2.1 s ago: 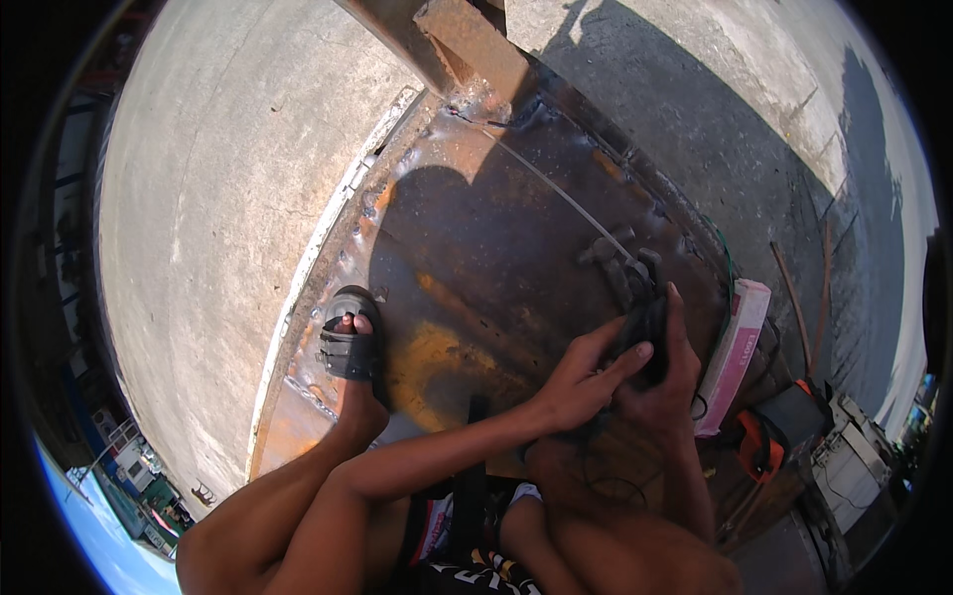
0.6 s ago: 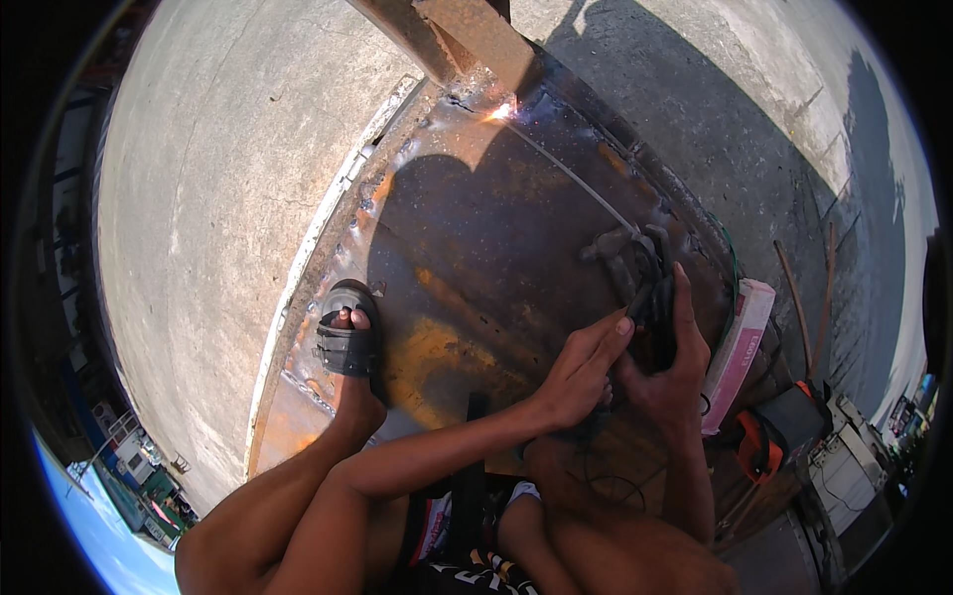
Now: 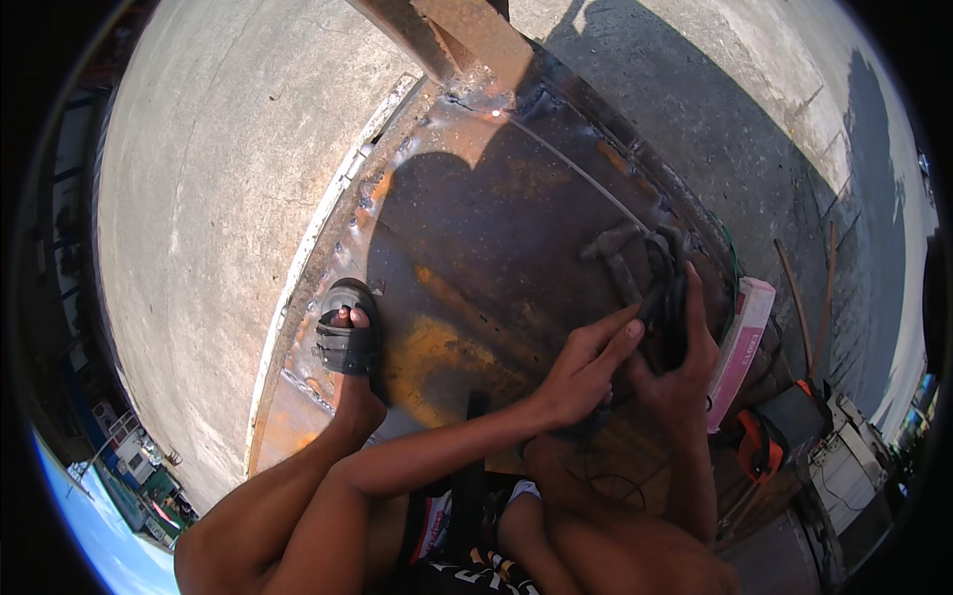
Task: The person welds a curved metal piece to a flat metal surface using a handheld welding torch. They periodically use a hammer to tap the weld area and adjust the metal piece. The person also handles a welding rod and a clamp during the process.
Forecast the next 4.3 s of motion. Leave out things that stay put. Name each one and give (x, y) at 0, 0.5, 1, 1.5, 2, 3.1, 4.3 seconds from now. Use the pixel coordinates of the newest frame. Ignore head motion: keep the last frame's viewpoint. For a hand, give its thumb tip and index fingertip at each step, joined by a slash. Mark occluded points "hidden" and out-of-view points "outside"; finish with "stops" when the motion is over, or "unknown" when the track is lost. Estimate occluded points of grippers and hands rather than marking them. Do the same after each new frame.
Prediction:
black electrode holder with welding rod: (666, 293) (664, 288) (664, 287) (664, 285) (664, 284) (672, 283) (685, 260)
left hand: (632, 324)/(650, 304) (627, 316)/(651, 325) (629, 315)/(651, 323) (628, 314)/(652, 321) (629, 315)/(652, 325) (637, 317)/(654, 299) (660, 295)/(670, 278)
right hand: (625, 339)/(691, 260) (625, 334)/(689, 253) (625, 335)/(687, 253) (624, 333)/(688, 251) (625, 331)/(690, 249) (632, 331)/(692, 250) (656, 313)/(708, 228)

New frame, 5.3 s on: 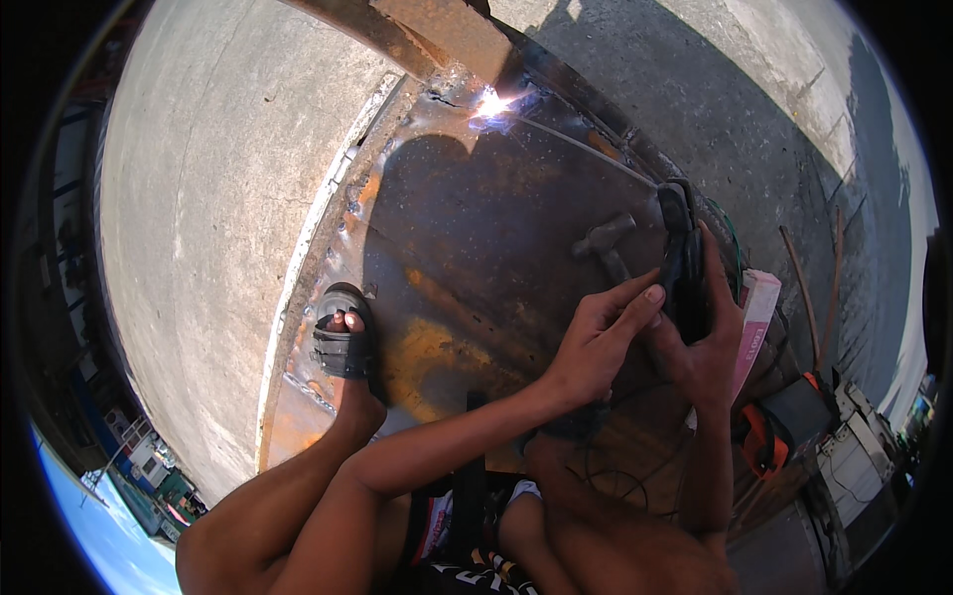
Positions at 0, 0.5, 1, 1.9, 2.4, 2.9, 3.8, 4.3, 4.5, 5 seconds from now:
black electrode holder with welding rod: (681, 254) (681, 255) (680, 254) (682, 252) (681, 249) (681, 249) (641, 279) (611, 244) (638, 248) (656, 278)
left hand: (653, 291)/(665, 272) (655, 291)/(668, 274) (654, 291)/(668, 270) (656, 287)/(669, 270) (655, 285)/(668, 271) (657, 276)/(674, 279) (616, 312)/(627, 289) (421, 423)/(410, 363) (473, 395)/(477, 346) (580, 312)/(596, 324)
right hand: (651, 311)/(705, 219) (651, 311)/(706, 221) (651, 307)/(704, 219) (653, 305)/(705, 216) (652, 303)/(704, 214) (650, 301)/(705, 214) (613, 341)/(662, 247) (599, 324)/(622, 198) (628, 339)/(653, 200) (625, 354)/(677, 248)

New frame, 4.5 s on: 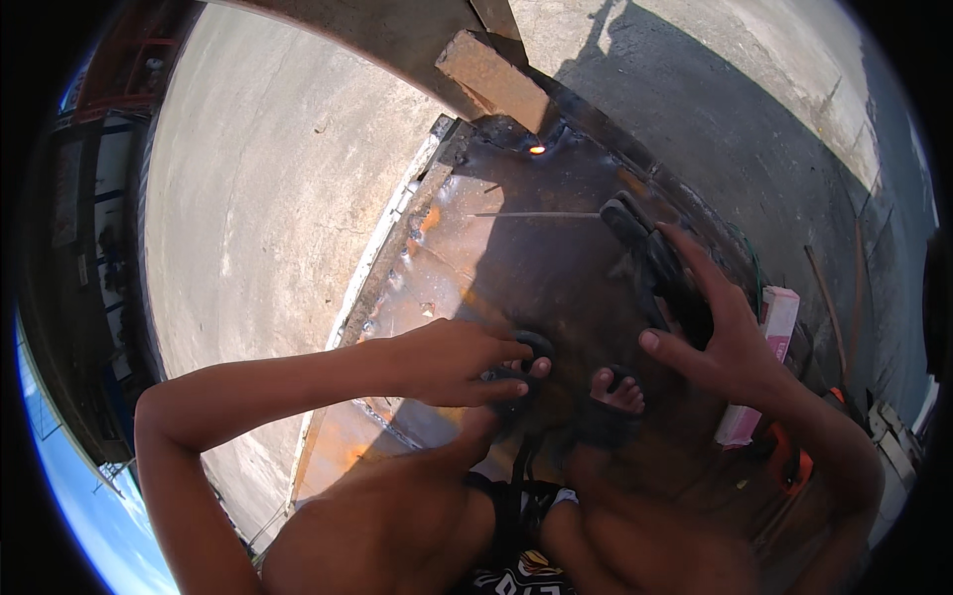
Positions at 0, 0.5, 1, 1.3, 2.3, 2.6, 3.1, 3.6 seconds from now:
black electrode holder with welding rod: (655, 263) (674, 290) (605, 269) (625, 265) (617, 254) stops
left hand: (520, 393)/(525, 355) (612, 323)/(628, 337) (574, 280)/(593, 319) (597, 272)/(616, 314) (591, 255)/(611, 297) stops
right hand: (649, 338)/(667, 224) (648, 354)/(693, 265) (571, 317)/(624, 242) (596, 308)/(646, 239) (590, 294)/(637, 233) stops

